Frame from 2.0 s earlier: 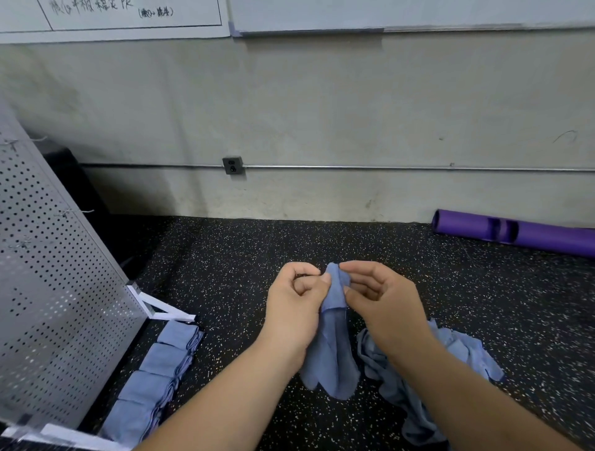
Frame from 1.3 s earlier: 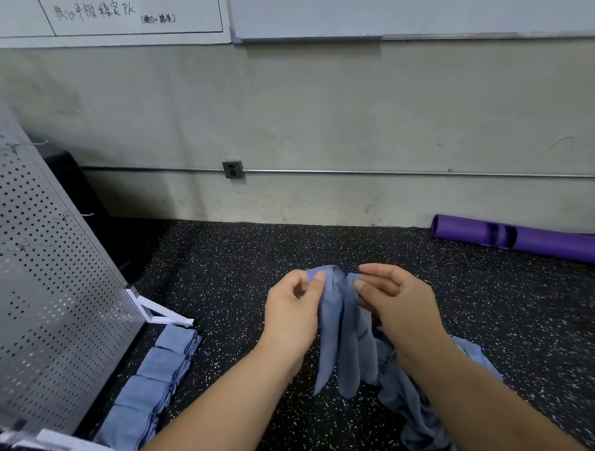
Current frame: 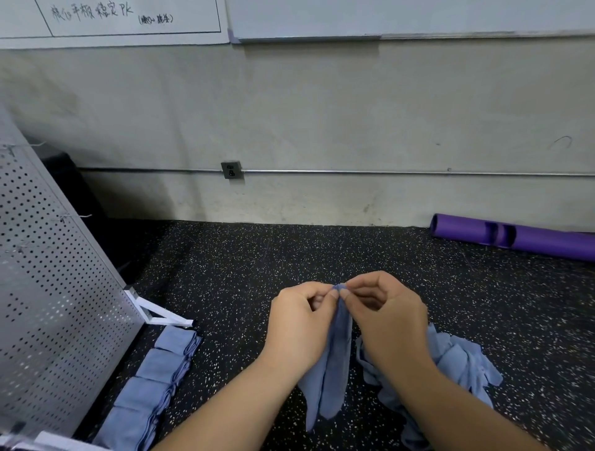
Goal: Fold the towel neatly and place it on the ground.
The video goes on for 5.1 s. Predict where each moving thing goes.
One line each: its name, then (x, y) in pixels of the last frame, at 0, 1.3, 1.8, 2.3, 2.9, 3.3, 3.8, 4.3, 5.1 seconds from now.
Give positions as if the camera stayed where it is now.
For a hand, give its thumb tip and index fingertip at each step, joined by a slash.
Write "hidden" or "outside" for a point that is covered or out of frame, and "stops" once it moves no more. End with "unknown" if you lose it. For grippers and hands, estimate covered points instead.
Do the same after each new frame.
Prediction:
blue towel with logo: (335, 358) (314, 316) (318, 321) (297, 312) (305, 308) (316, 306) (319, 305) (318, 310) (325, 297)
left hand: (333, 291)/(342, 292) (274, 241)/(279, 247) (262, 238)/(268, 245) (268, 238)/(276, 245) (240, 230)/(246, 237) (239, 231)/(246, 239) (248, 233)/(253, 242) (242, 231)/(249, 237) (243, 231)/(250, 236)
right hand: (343, 295)/(347, 288) (346, 305)/(355, 302) (350, 310)/(371, 305) (328, 353)/(342, 343) (379, 292)/(397, 290) (402, 284)/(404, 278) (404, 282)/(431, 284) (400, 282)/(431, 285) (422, 263)/(426, 254)

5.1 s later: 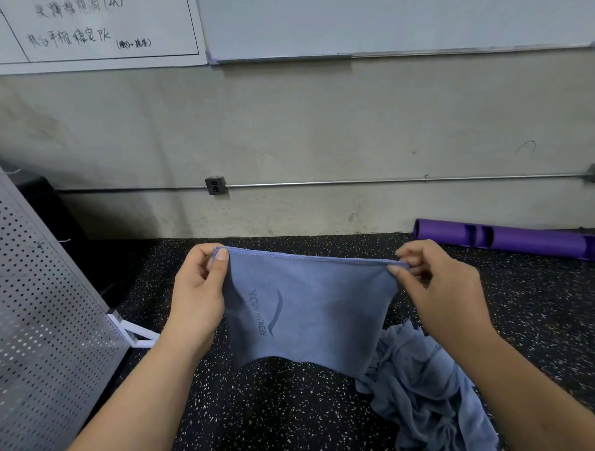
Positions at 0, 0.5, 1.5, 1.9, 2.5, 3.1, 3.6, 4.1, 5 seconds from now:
blue towel with logo: (305, 309) (295, 311) (307, 299) (323, 313) (327, 300) (320, 296) (328, 293) (325, 297) (327, 336)
left hand: (222, 248)/(229, 253) (216, 249)/(223, 255) (230, 254)/(232, 254) (237, 257)/(235, 255) (242, 258)/(243, 254) (237, 261)/(237, 260) (236, 256)/(237, 257) (237, 258)/(238, 259) (275, 274)/(276, 283)
right hand: (396, 269)/(398, 262) (385, 278)/(386, 275) (403, 262)/(404, 263) (415, 256)/(410, 256) (426, 250)/(422, 251) (416, 255)/(414, 256) (420, 252)/(420, 249) (415, 254)/(413, 252) (368, 274)/(373, 280)

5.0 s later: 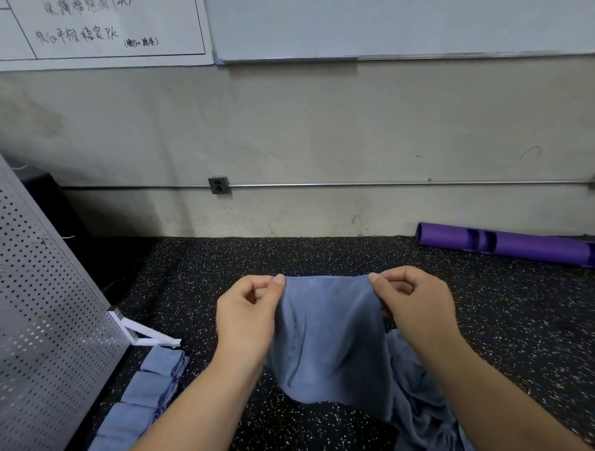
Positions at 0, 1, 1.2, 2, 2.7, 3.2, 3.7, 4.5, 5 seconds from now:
blue towel with logo: (330, 339) (324, 352) (325, 350) (314, 345) (321, 335) (327, 344) (341, 343) (329, 326) (344, 380)
left hand: (278, 276)/(279, 284) (318, 308)/(320, 305) (319, 309)/(321, 305) (307, 297)/(310, 292) (286, 289)/(288, 283) (285, 284)/(285, 286) (293, 286)/(294, 291) (308, 290)/(308, 292) (316, 300)/(312, 302)
right hand: (372, 277)/(376, 284) (331, 309)/(331, 307) (331, 309)/(330, 306) (353, 302)/(345, 281) (362, 301)/(363, 294) (363, 303)/(363, 296) (368, 311)/(374, 302) (371, 289)/(376, 276) (321, 328)/(328, 312)

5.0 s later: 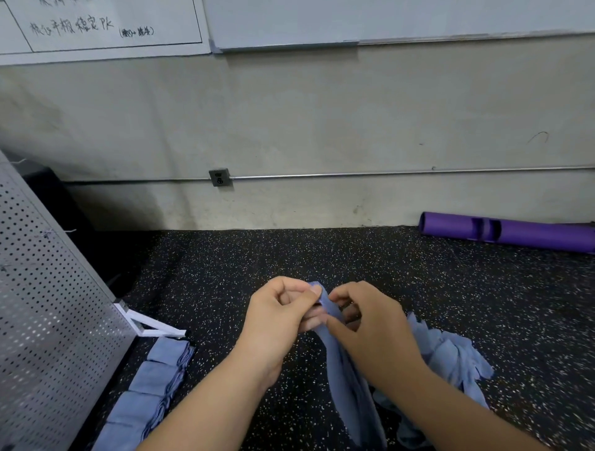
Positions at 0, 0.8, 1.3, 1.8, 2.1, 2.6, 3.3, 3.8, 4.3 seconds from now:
blue towel with logo: (344, 367) (316, 329) (287, 310) (276, 294) (264, 292) (263, 304) (264, 311) (271, 317) (288, 283)
left hand: (316, 289)/(312, 291) (289, 265)/(288, 262) (255, 246)/(250, 248) (239, 233)/(235, 237) (215, 230)/(211, 238) (239, 248)/(238, 244) (232, 228)/(246, 233) (254, 233)/(268, 241) (208, 228)/(218, 237)
right hand: (321, 317)/(328, 300) (321, 338)/(336, 311) (324, 343)/(333, 328) (314, 347)/(322, 336) (329, 325)/(334, 328) (334, 329)/(327, 323) (315, 324)/(304, 328) (290, 347)/(276, 356) (357, 281)/(362, 271)

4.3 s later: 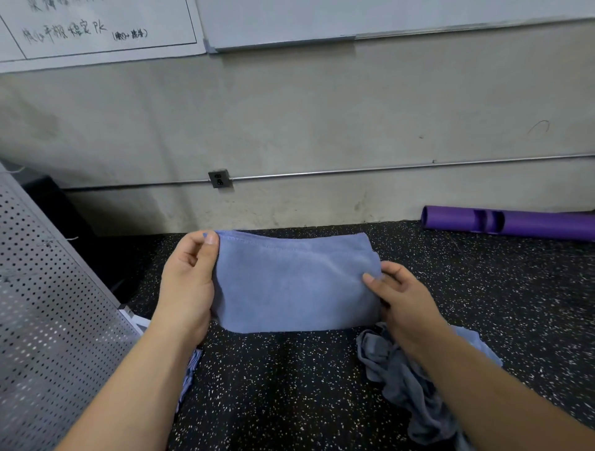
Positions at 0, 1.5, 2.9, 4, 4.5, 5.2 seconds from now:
blue towel with logo: (296, 284) (344, 336) (345, 334) (337, 343) (339, 339) (331, 274)
left hand: (213, 231)/(224, 240) (349, 302)/(344, 270) (335, 293)/(336, 287) (340, 298)/(346, 298) (340, 295)/(344, 292) (233, 239)/(239, 252)
right hand: (365, 280)/(369, 269) (353, 289)/(357, 283) (366, 281)/(354, 273) (354, 301)/(345, 285) (356, 294)/(355, 287) (418, 236)/(422, 237)

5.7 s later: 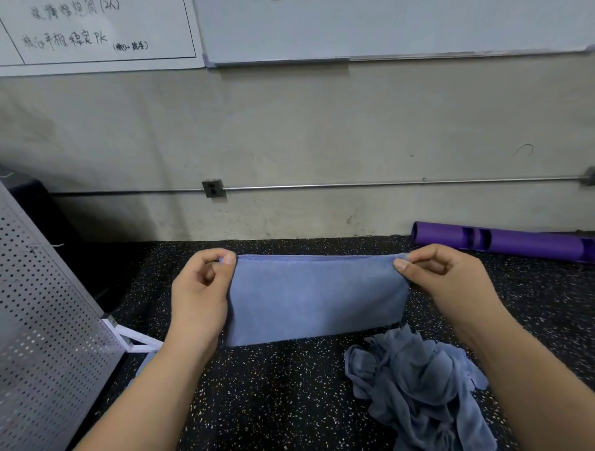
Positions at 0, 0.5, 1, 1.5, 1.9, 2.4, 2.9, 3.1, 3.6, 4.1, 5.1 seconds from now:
blue towel with logo: (316, 298) (320, 299) (321, 291) (323, 295) (325, 292) (319, 306) (316, 312) (308, 314) (322, 313) (327, 310) (327, 294)
left hand: (232, 256)/(234, 257) (239, 267)/(234, 269) (239, 268)/(235, 273) (241, 266)/(236, 271) (233, 259)/(230, 265) (228, 264)/(229, 265) (232, 287)/(237, 279) (231, 290)/(237, 282) (243, 294)/(248, 284) (258, 294)/(255, 275) (243, 290)/(252, 278)
right hand: (400, 264)/(405, 262) (401, 272)/(408, 272) (405, 264)/(414, 263) (408, 260)/(412, 263) (406, 255)/(411, 256) (396, 258)/(395, 252) (391, 278)/(376, 276) (382, 293)/(370, 283) (394, 307)/(382, 279) (398, 290)/(385, 283) (399, 281)/(394, 273)

